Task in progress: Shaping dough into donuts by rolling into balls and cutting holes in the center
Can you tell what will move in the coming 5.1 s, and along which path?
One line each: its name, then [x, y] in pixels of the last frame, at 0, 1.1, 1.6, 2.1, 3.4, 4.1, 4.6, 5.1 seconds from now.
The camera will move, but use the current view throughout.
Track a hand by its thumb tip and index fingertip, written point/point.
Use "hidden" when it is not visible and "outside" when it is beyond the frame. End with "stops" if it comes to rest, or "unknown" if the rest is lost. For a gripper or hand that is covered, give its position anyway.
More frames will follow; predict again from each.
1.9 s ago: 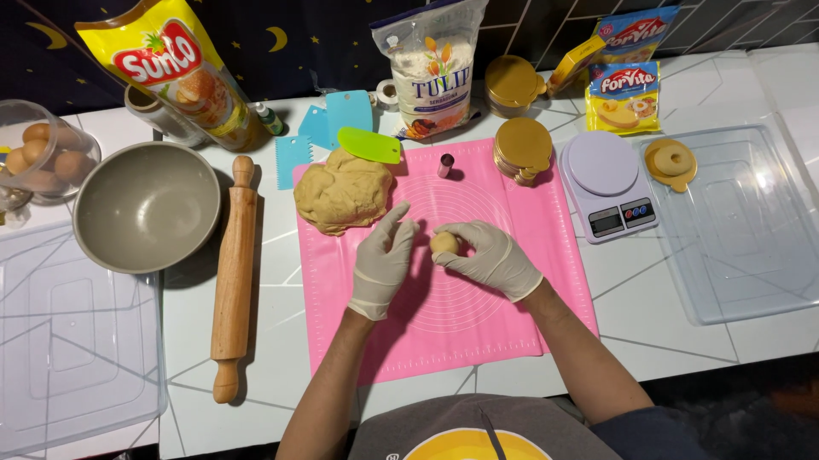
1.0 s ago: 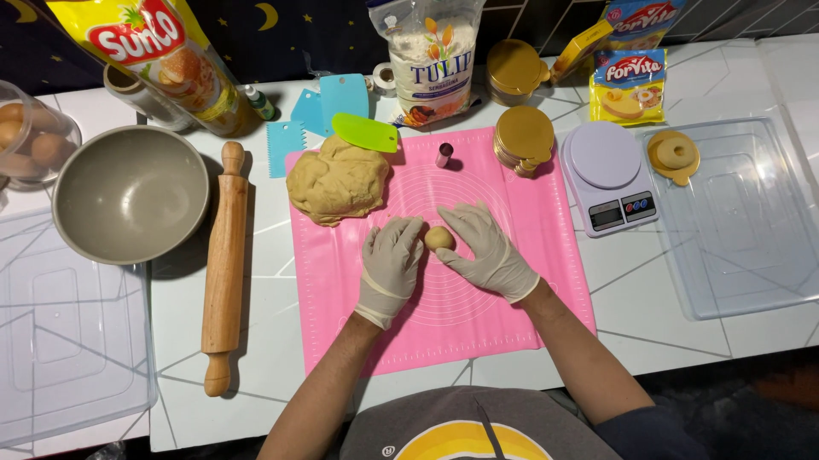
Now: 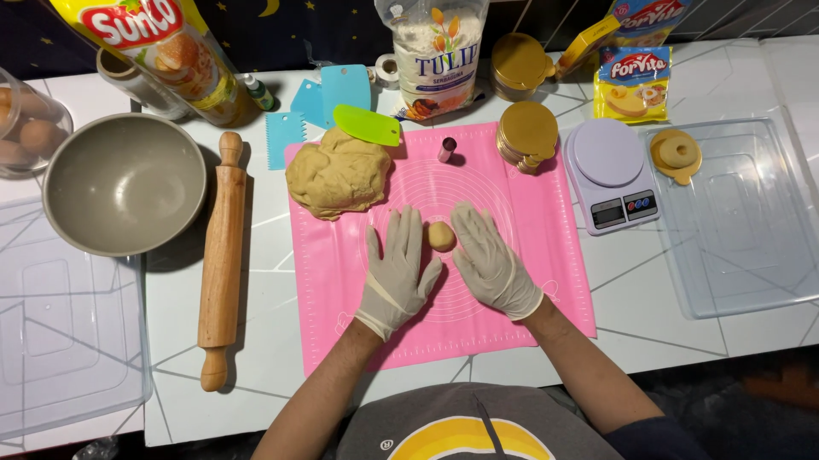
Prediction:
left hand: [441, 263]/[420, 215] [454, 276]/[449, 228] [456, 272]/[449, 225] [438, 275]/[423, 226] [441, 273]/[425, 229] [446, 279]/[438, 235] [427, 269]/[402, 229] [430, 271]/[411, 228]
right hand: [452, 253]/[447, 218] [459, 251]/[457, 215] [466, 246]/[463, 210] [447, 269]/[439, 230] [451, 265]/[433, 227] [449, 275]/[442, 241] [425, 271]/[416, 230] [431, 289]/[420, 248]

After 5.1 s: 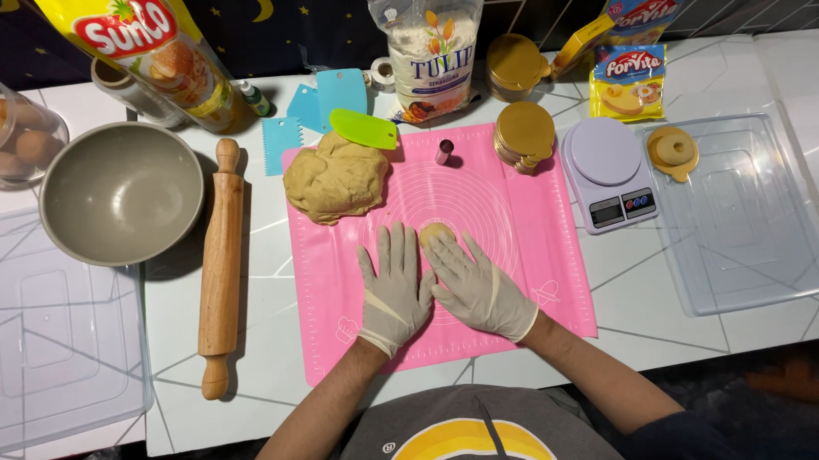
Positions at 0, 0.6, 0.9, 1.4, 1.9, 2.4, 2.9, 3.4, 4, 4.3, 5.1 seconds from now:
left hand: [430, 273]/[410, 230] [441, 271]/[430, 228] [435, 262]/[409, 221] [446, 267]/[427, 219] [435, 263]/[421, 222] [428, 264]/[413, 224] [434, 271]/[419, 227] [443, 280]/[435, 237] [446, 279]/[435, 235] [445, 276]/[436, 234] [428, 267]/[405, 227]
right hand: [432, 291]/[420, 251] [449, 262]/[440, 225] [438, 255]/[441, 209] [441, 266]/[435, 215] [435, 265]/[429, 226] [422, 275]/[419, 230] [440, 273]/[427, 235] [450, 269]/[435, 236] [450, 266]/[436, 231] [453, 267]/[442, 232] [436, 280]/[428, 244]

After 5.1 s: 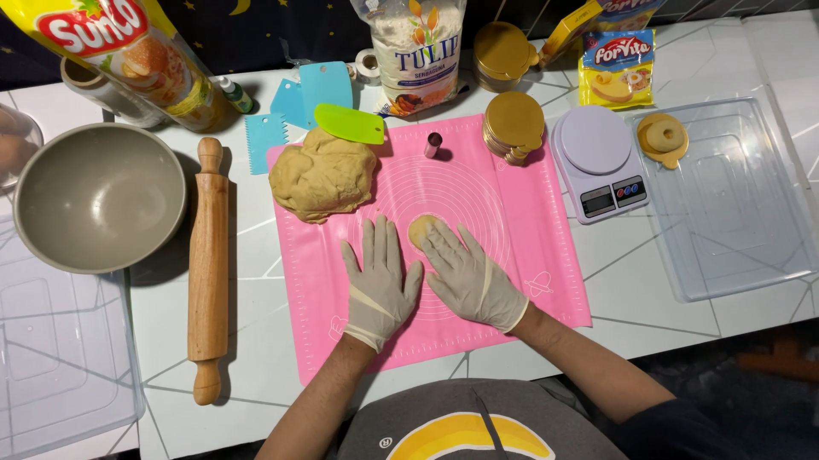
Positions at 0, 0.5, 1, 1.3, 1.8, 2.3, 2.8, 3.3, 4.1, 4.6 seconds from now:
left hand: [420, 263]/[395, 223] [425, 270]/[412, 227] [434, 270]/[424, 225] [443, 282]/[430, 235] [439, 273]/[425, 230] [420, 255]/[405, 218] [416, 260]/[401, 220] [434, 279]/[433, 237] [423, 267]/[409, 226] [434, 277]/[433, 239]
right hand: [428, 277]/[419, 240] [428, 285]/[417, 246] [432, 266]/[424, 228] [435, 260]/[422, 226] [445, 244]/[434, 215] [431, 259]/[425, 220] [426, 264]/[417, 224] [444, 271]/[436, 236] [428, 256]/[414, 222] [441, 261]/[427, 227]

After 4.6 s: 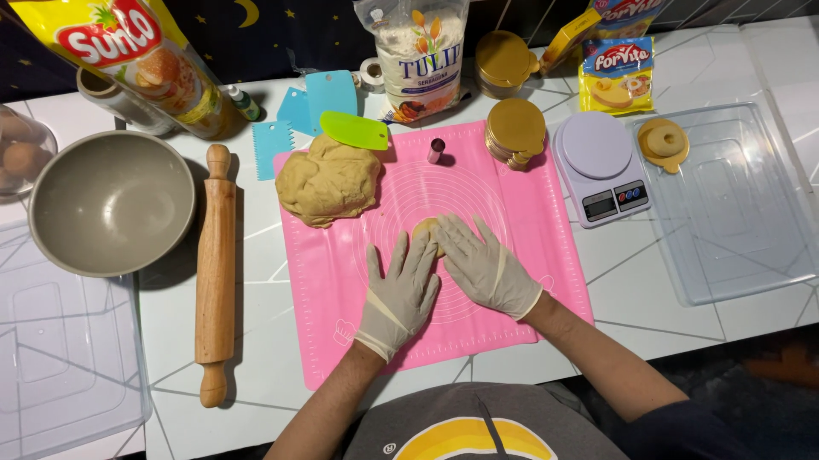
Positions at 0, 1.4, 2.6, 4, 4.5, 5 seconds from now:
left hand: [438, 280]/[437, 243] [418, 268]/[402, 228] [423, 254]/[410, 217] [439, 260]/[417, 219] [447, 268]/[434, 221] [450, 274]/[428, 225]
right hand: [446, 264]/[431, 231] [445, 248]/[434, 213] [450, 256]/[437, 229] [444, 228]/[421, 214] [466, 244]/[450, 214] [452, 258]/[451, 219]

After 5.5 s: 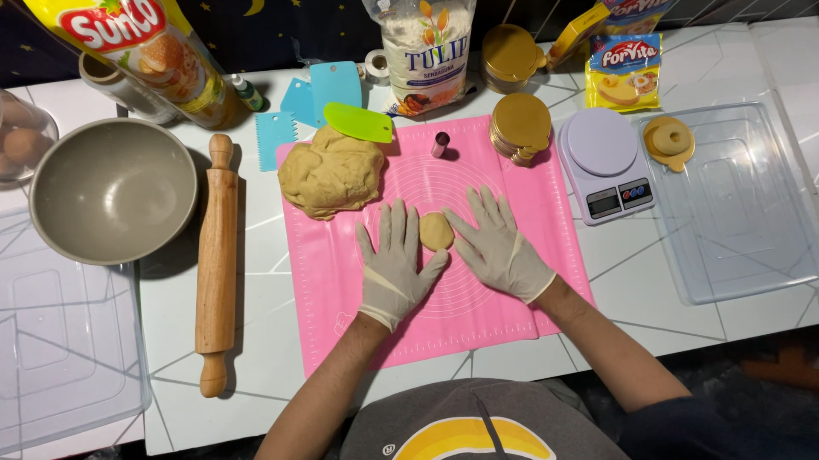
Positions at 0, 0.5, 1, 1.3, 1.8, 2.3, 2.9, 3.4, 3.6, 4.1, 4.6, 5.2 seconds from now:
left hand: [444, 253]/[413, 208] [441, 252]/[419, 212] [445, 260]/[415, 210] [447, 265]/[438, 221] [418, 254]/[406, 213] [412, 258]/[406, 215] [414, 257]/[413, 215] [433, 258]/[431, 216] [415, 249]/[406, 211] [415, 252]/[408, 211] [439, 265]/[440, 224] [427, 257]/[412, 218]
right hand: [452, 244]/[442, 209] [461, 226]/[433, 210] [453, 219]/[427, 207] [457, 245]/[435, 215] [433, 267]/[429, 223] [420, 270]/[420, 225] [434, 276]/[430, 233] [436, 254]/[435, 213] [424, 259]/[422, 215] [424, 267]/[422, 224] [439, 260]/[440, 218] [449, 251]/[451, 205]

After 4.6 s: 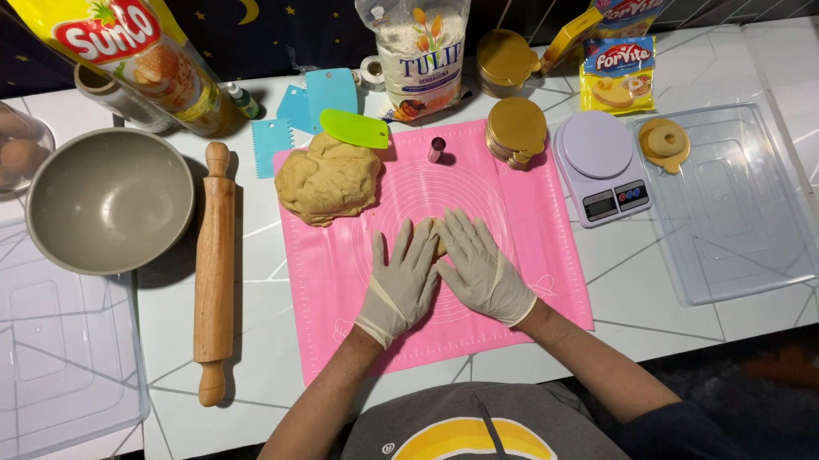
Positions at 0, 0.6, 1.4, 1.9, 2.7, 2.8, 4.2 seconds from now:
left hand: [436, 270]/[437, 229] [424, 262]/[409, 223] [442, 258]/[419, 210] [443, 269]/[415, 220] [449, 277]/[435, 240] [451, 279]/[441, 243] [435, 260]/[410, 217]
right hand: [437, 264]/[437, 223] [446, 255]/[448, 210] [448, 255]/[434, 217] [440, 260]/[434, 218] [441, 229]/[411, 225] [443, 228]/[413, 224] [459, 267]/[454, 231]

